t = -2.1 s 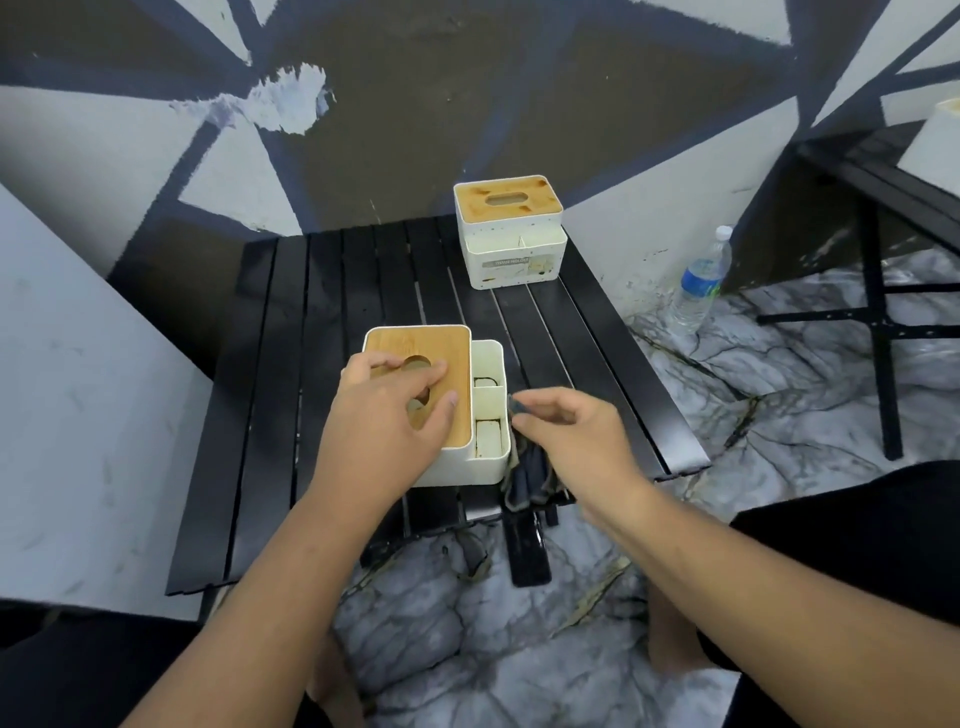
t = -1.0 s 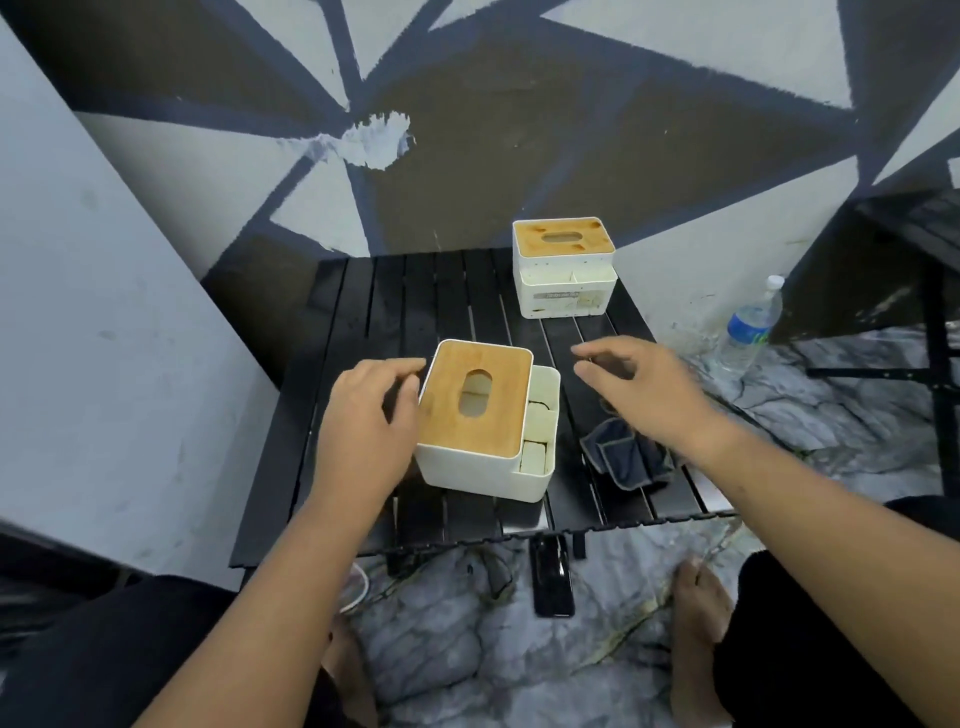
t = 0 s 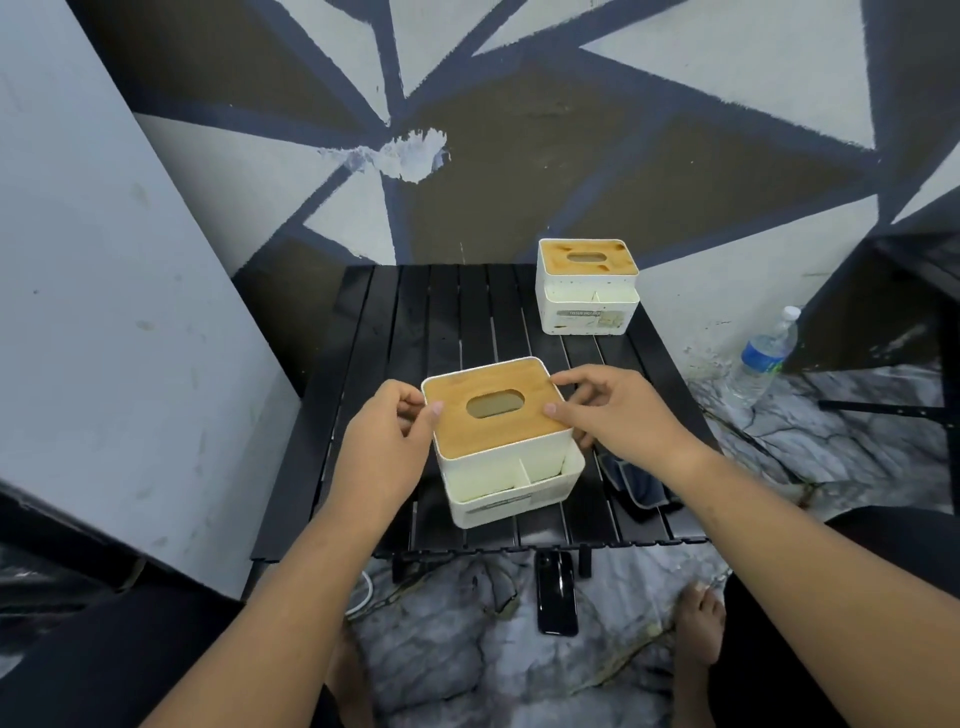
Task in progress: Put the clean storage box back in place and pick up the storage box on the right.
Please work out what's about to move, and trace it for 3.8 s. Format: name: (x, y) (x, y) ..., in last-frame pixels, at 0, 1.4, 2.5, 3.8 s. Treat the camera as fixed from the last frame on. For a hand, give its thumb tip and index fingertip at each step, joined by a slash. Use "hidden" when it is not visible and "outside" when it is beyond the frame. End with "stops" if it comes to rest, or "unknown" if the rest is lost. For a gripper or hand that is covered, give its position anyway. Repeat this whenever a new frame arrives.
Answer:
white storage box with wooden lid: (502, 438) (426, 284) (421, 278) (426, 287)
stained white storage box with wooden lid: (586, 285) (586, 285) (581, 284) (527, 357)
left hand: (432, 397)/(425, 401) (397, 283)/(387, 255) (509, 261)/(513, 240) (495, 354)/(490, 323)
right hand: (547, 407)/(550, 381) (451, 283)/(461, 250) (573, 272)/(576, 244) (565, 360)/(562, 319)

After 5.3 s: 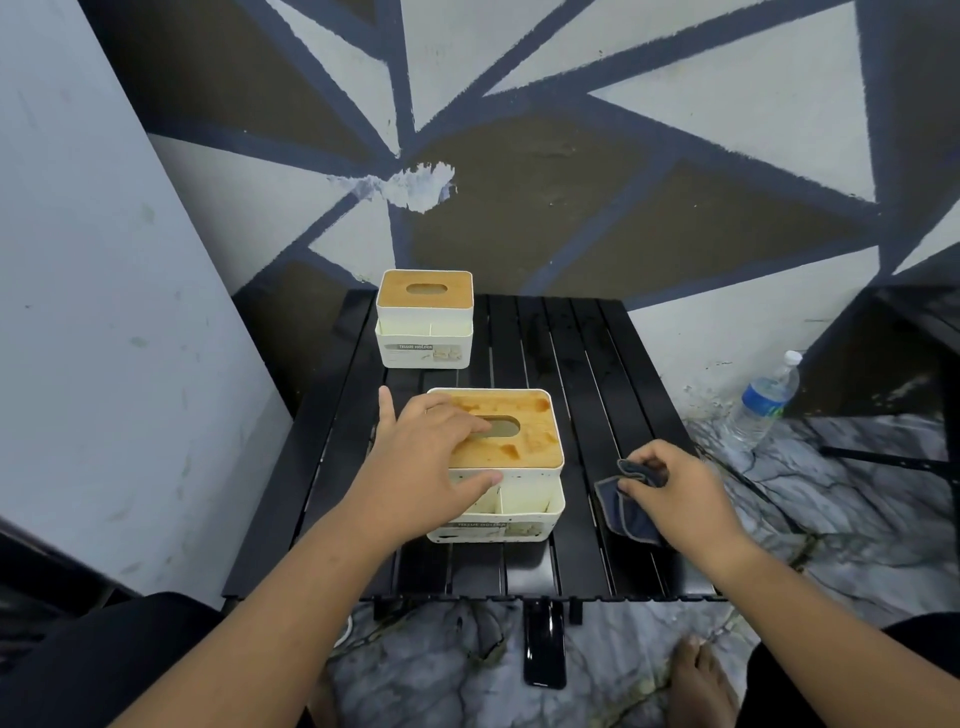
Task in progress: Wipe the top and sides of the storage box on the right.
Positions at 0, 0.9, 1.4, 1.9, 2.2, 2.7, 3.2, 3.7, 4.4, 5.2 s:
dark blue cloth: (630, 503) (585, 443) (589, 431) (579, 407) (577, 384) (569, 399) (576, 404) (565, 416) (556, 427) (551, 435)
right hand: (624, 487)/(627, 475) (569, 412)/(567, 393) (571, 400)/(566, 371) (584, 372)/(580, 347) (596, 351)/(597, 322) (586, 363)/(584, 340) (588, 365)/(584, 343) (552, 383)/(552, 366) (559, 433)/(528, 408) (539, 430)/(516, 426)

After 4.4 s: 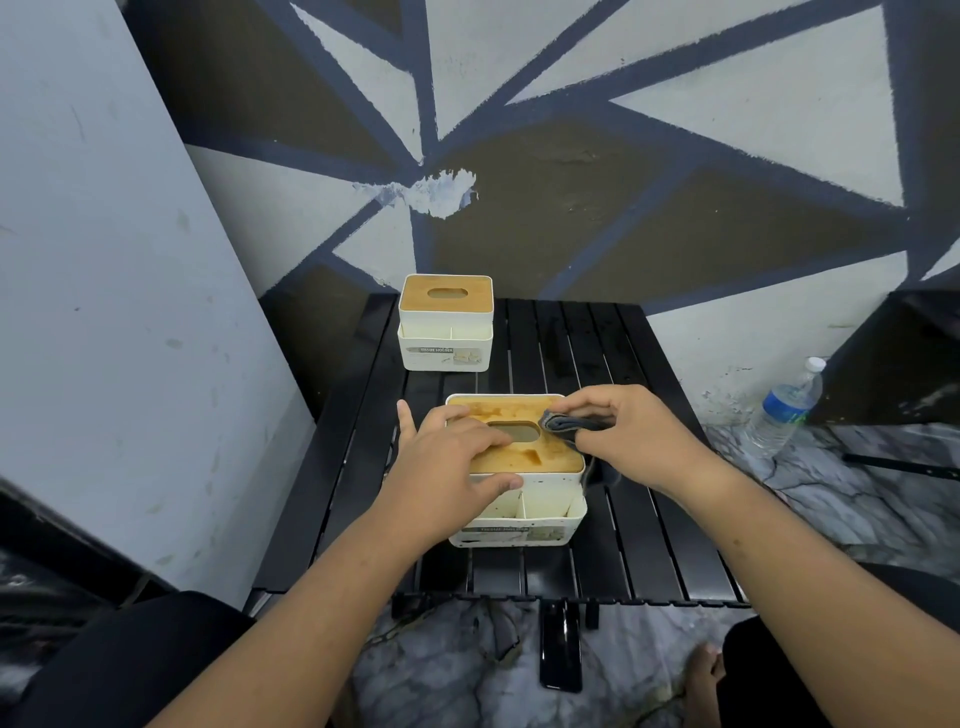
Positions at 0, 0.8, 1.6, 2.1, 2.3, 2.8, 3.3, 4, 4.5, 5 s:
stained white storage box with wooden lid: (516, 470) (514, 469) (514, 468) (514, 468) (515, 467) (514, 467) (514, 467) (515, 466) (544, 487) (529, 468)
dark blue cloth: (576, 431) (571, 438) (558, 403) (570, 436) (569, 439) (584, 447) (573, 442) (555, 414) (580, 428) (574, 463)
left hand: (523, 472)/(513, 432) (523, 469)/(510, 432) (523, 469)/(510, 435) (524, 468)/(511, 434) (523, 470)/(510, 434) (524, 468)/(510, 432) (524, 469)/(511, 434) (524, 469)/(510, 434) (551, 527)/(537, 467) (541, 511)/(525, 460)
right hand: (580, 437)/(549, 411) (560, 434)/(538, 429) (558, 404)/(532, 404) (549, 439)/(541, 423) (545, 416)/(535, 408) (548, 430)/(532, 422) (538, 418)/(530, 415) (541, 405)/(526, 402) (567, 418)/(549, 413) (554, 445)/(536, 437)

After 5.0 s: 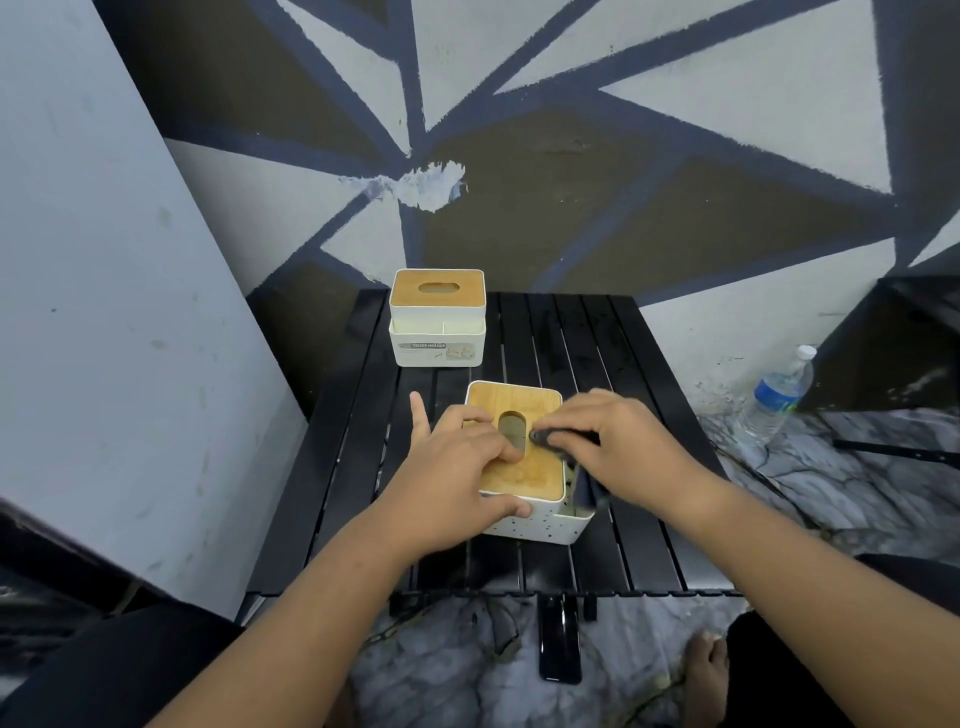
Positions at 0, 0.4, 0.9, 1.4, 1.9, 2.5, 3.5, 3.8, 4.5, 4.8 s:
stained white storage box with wooden lid: (525, 462) (528, 463) (523, 462) (527, 464) (526, 464) (520, 463) (528, 461) (528, 461) (503, 444) (503, 445)
dark blue cloth: (570, 456) (569, 466) (581, 487) (573, 468) (576, 478) (564, 443) (574, 410) (613, 412) (652, 482) (649, 480)
left hand: (538, 505)/(521, 455) (542, 505)/(524, 459) (541, 506)/(527, 460) (534, 502)/(518, 464) (533, 500)/(519, 461) (532, 497)/(518, 459) (537, 494)/(520, 456) (533, 497)/(518, 456) (506, 477)/(491, 443) (506, 475)/(491, 442)
right hand: (550, 439)/(531, 431) (545, 453)/(525, 445) (555, 465)/(538, 454) (556, 461)/(535, 454) (551, 465)/(532, 459) (537, 448)/(533, 432) (584, 380)/(579, 358) (622, 370)/(620, 353) (649, 451)/(645, 440) (644, 449)/(638, 436)

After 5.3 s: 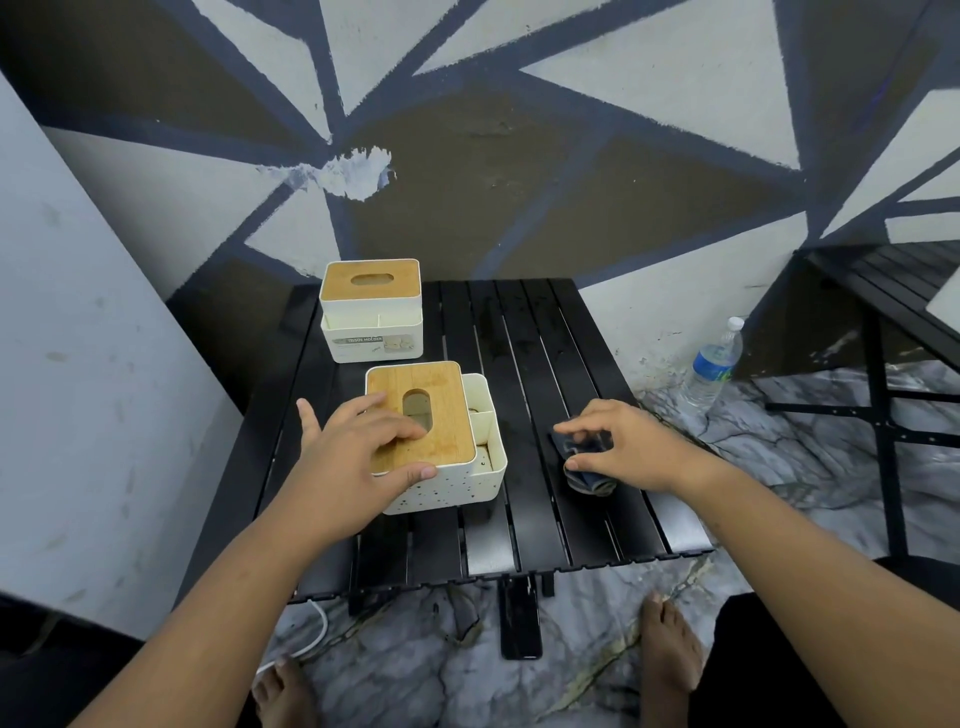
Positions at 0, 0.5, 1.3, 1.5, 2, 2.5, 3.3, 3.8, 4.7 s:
stained white storage box with wooden lid: (434, 435) (433, 436) (436, 437) (437, 437) (436, 435) (438, 439) (467, 453) stops
dark blue cloth: (585, 459) (584, 456) (581, 454) (579, 454) (566, 452) (573, 465) (503, 436) (510, 445) (504, 426)
left hand: (436, 469)/(425, 433) (430, 469)/(425, 433) (435, 466)/(429, 430) (435, 466)/(429, 430) (437, 465)/(428, 430) (440, 467)/(432, 431) (477, 492)/(463, 452) (479, 489)/(464, 451) (487, 492)/(466, 458)
right hand: (569, 465)/(554, 431) (584, 465)/(577, 454) (595, 490)/(583, 479) (592, 496)/(594, 492) (544, 448)/(553, 426) (561, 437)/(552, 431) (482, 424)/(466, 423) (490, 433)/(473, 430) (486, 412)/(474, 410)

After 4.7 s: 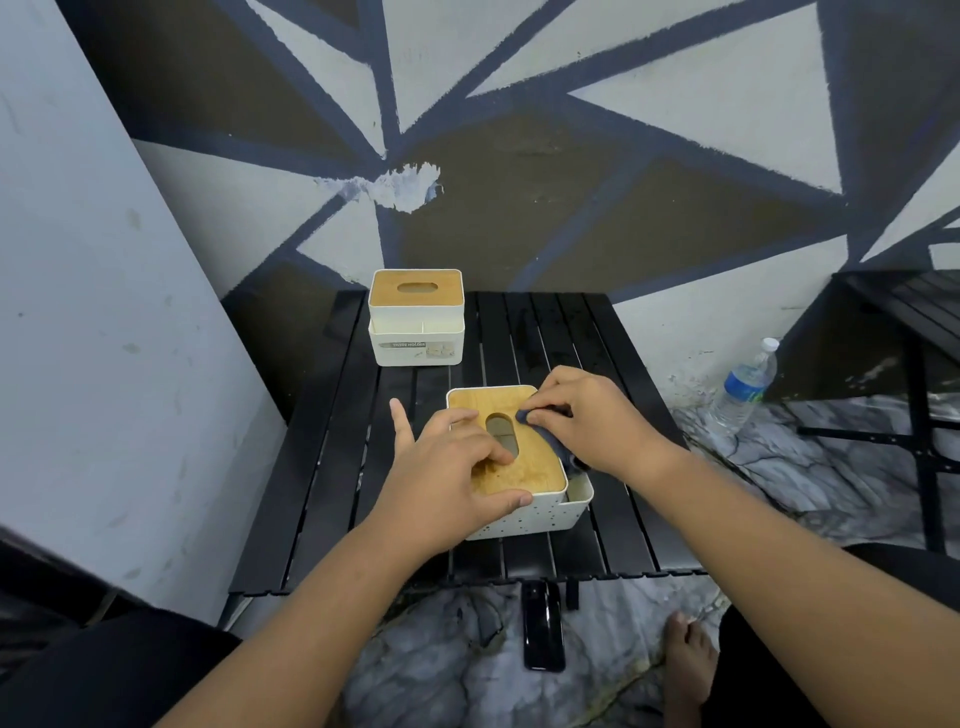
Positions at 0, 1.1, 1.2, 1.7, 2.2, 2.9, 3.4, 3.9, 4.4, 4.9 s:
stained white storage box with wooden lid: (513, 461) (506, 463) (505, 462) (500, 457) (494, 456) (487, 451) (476, 467) (485, 463) stops
dark blue cloth: (547, 432) (577, 473) (576, 473) (542, 434) (530, 435) (534, 454) (528, 442) (521, 472) (533, 470) (540, 437)
left hand: (533, 494)/(511, 461) (469, 501)/(499, 453) (471, 500)/(500, 452) (518, 498)/(515, 449) (511, 485)/(500, 447) (522, 478)/(497, 444) (486, 516)/(489, 454) (502, 513)/(492, 464) (521, 501)/(497, 457) (526, 503)/(505, 463)
right hand: (531, 417)/(519, 415) (555, 450)/(542, 445) (554, 449)/(541, 443) (543, 450)/(529, 440) (533, 448)/(517, 445) (528, 459)/(513, 457) (516, 445)/(503, 443) (510, 481)/(496, 476) (517, 470)/(504, 462) (521, 440)/(509, 434)

